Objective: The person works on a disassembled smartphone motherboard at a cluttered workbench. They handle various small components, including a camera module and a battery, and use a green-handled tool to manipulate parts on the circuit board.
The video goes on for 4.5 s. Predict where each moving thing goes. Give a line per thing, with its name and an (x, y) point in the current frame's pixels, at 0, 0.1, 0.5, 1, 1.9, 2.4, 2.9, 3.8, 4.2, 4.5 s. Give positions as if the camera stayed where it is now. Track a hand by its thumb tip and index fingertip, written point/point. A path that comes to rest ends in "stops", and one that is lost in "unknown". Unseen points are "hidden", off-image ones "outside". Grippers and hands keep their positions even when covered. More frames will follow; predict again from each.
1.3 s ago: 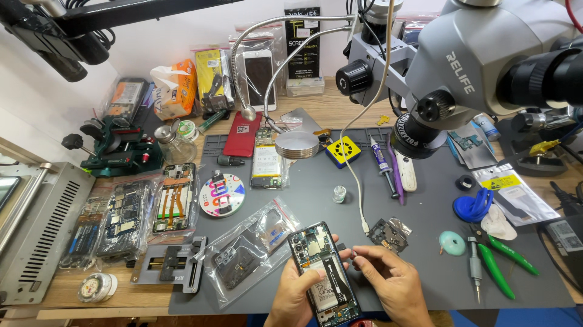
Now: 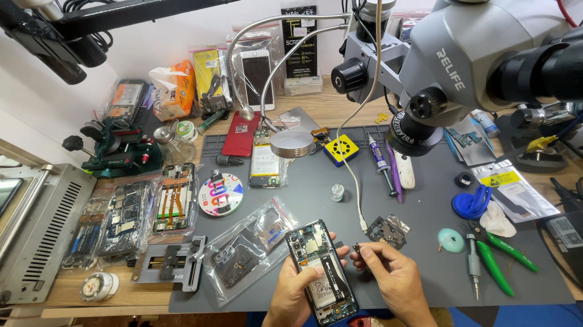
opened smartphone with exposed board: (322, 272) (322, 273) (317, 270) (294, 257) (324, 237) (326, 237) (328, 243) stops
small dark camera module: (357, 248) (360, 246) (358, 247) (351, 249) hidden hidden hidden hidden (393, 228) (358, 235)
small blue-tabbed adhesive piece: (272, 235) (272, 235) (272, 235) (272, 235) (272, 235) (272, 235) (272, 235) (284, 226) (288, 241) (295, 237)
left hand: (325, 269)/(332, 237) (325, 269)/(330, 237) (320, 267)/(323, 234) (297, 255)/(300, 224) (321, 228)/(304, 202) (327, 234)/(305, 207) (319, 243)/(305, 218) (294, 228)/(296, 232) (302, 237)/(305, 240) (301, 236)/(307, 240)
right hand: (365, 251)/(355, 251) (369, 250)/(361, 246) (366, 254)/(362, 246) (355, 258)/(349, 248) (413, 240)/(413, 228) (410, 243)/(410, 231) (410, 243)/(409, 231) (411, 243)/(413, 229) (397, 241)/(398, 226) (357, 243)/(356, 228)

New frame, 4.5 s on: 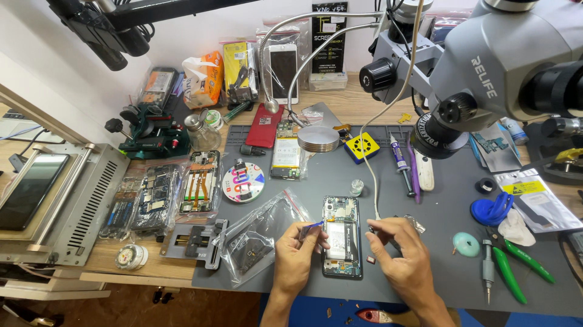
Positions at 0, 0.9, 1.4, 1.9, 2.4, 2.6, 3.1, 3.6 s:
small dark camera module: (372, 231) (373, 226) (369, 226) (370, 226) (368, 225) (365, 226) (338, 225) (338, 228)
small blue-tabbed adhesive piece: (312, 227) (320, 236) (319, 233) (317, 229) (320, 225) (321, 229) (328, 229) (328, 231)
left hand: (317, 228)/(322, 231) (327, 236)/(329, 237) (329, 237)/(330, 237) (324, 234)/(326, 232) (317, 231)/(319, 210) (324, 235)/(321, 225) (326, 236)/(329, 238) (328, 239)/(330, 241)
right hand: (370, 238)/(370, 224) (375, 232)/(373, 226) (374, 232)/(371, 227) (375, 232)/(373, 227) (373, 234)/(372, 226) (365, 238)/(366, 227) (346, 234)/(340, 225) (344, 234)/(338, 228)

